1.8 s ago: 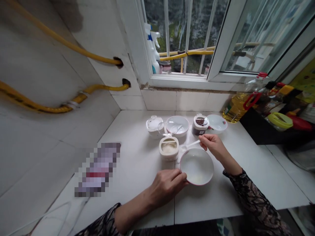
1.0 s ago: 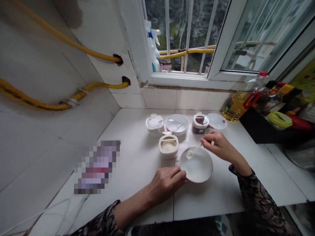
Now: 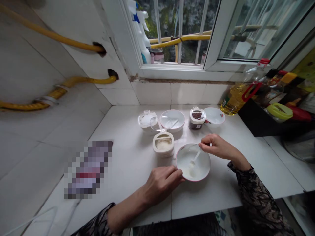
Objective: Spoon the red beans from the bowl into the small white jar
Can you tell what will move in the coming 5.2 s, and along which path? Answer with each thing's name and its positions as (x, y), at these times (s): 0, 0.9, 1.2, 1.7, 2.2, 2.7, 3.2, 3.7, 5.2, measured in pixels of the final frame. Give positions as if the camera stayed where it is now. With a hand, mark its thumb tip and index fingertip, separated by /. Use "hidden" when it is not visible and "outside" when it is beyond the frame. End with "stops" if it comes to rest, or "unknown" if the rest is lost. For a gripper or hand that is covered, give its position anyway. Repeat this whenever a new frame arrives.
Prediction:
small white plastic spoon: (196, 157) (187, 137) (173, 142) (189, 138) (190, 163) (194, 154) (193, 149) (174, 142) (191, 156)
right hand: (200, 145)/(212, 147) (196, 126)/(203, 139) (181, 138)/(187, 148) (198, 128)/(204, 141) (192, 152)/(204, 158) (199, 142)/(206, 152) (197, 137)/(207, 148) (181, 141)/(185, 149) (197, 144)/(207, 154)

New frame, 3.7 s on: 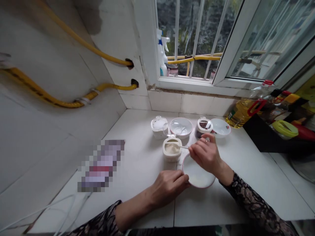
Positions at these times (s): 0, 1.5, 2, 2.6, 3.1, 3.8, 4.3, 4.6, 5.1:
small white plastic spoon: (183, 147) (198, 163) (197, 152) (185, 147) (199, 163) (200, 165) (200, 162) (201, 160) (202, 157)
right hand: (190, 147)/(193, 154) (204, 152)/(212, 162) (204, 142)/(211, 155) (194, 146)/(196, 154) (203, 155)/(214, 162) (204, 153)/(214, 162) (204, 148)/(215, 157) (204, 148)/(213, 157) (207, 146)/(215, 156)

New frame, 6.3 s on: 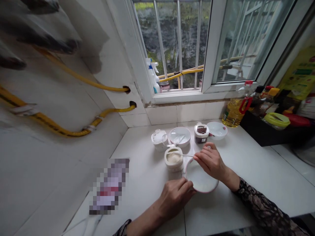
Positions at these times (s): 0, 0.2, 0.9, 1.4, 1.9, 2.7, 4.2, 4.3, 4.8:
small white plastic spoon: (185, 155) (185, 156) (201, 164) (201, 175) (203, 173) (185, 148) (210, 171) (207, 176) (205, 171)
right hand: (195, 156)/(195, 159) (195, 157)/(196, 161) (204, 154)/(214, 162) (203, 167)/(214, 175) (205, 160)/(215, 170) (193, 146)/(197, 155) (211, 160)/(221, 165) (208, 162)/(218, 167) (207, 159)/(218, 161)

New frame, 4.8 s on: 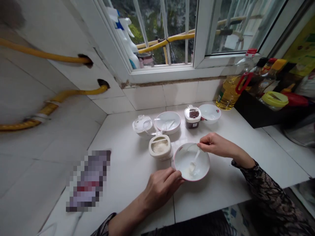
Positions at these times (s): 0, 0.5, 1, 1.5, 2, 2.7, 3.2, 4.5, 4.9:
small white plastic spoon: (195, 159) (187, 139) (170, 144) (193, 158) (191, 162) (180, 135) (175, 139) (193, 156) (178, 133)
right hand: (198, 146)/(210, 147) (193, 129)/(200, 140) (178, 146)/(181, 151) (195, 147)/(207, 153) (193, 148)/(206, 157) (191, 127)/(195, 139) (188, 133)/(192, 144) (194, 144)/(206, 150) (187, 124)/(193, 136)

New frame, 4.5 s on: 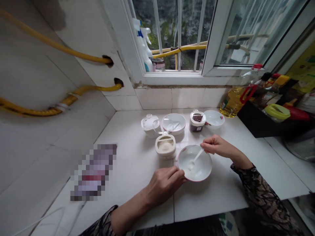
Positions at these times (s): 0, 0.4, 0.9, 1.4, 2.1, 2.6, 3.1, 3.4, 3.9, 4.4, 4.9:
small white plastic spoon: (196, 158) (185, 134) (182, 139) (198, 165) (195, 160) (195, 149) (175, 141) (178, 142) (193, 154) (192, 164) (194, 157)
right hand: (199, 146)/(209, 153) (195, 127)/(199, 139) (194, 133)/(199, 144) (200, 152)/(211, 157) (199, 148)/(208, 155) (199, 138)/(210, 148) (184, 138)/(189, 147) (190, 138)/(193, 148) (196, 147)/(204, 156) (196, 154)/(206, 161) (199, 145)/(210, 153)

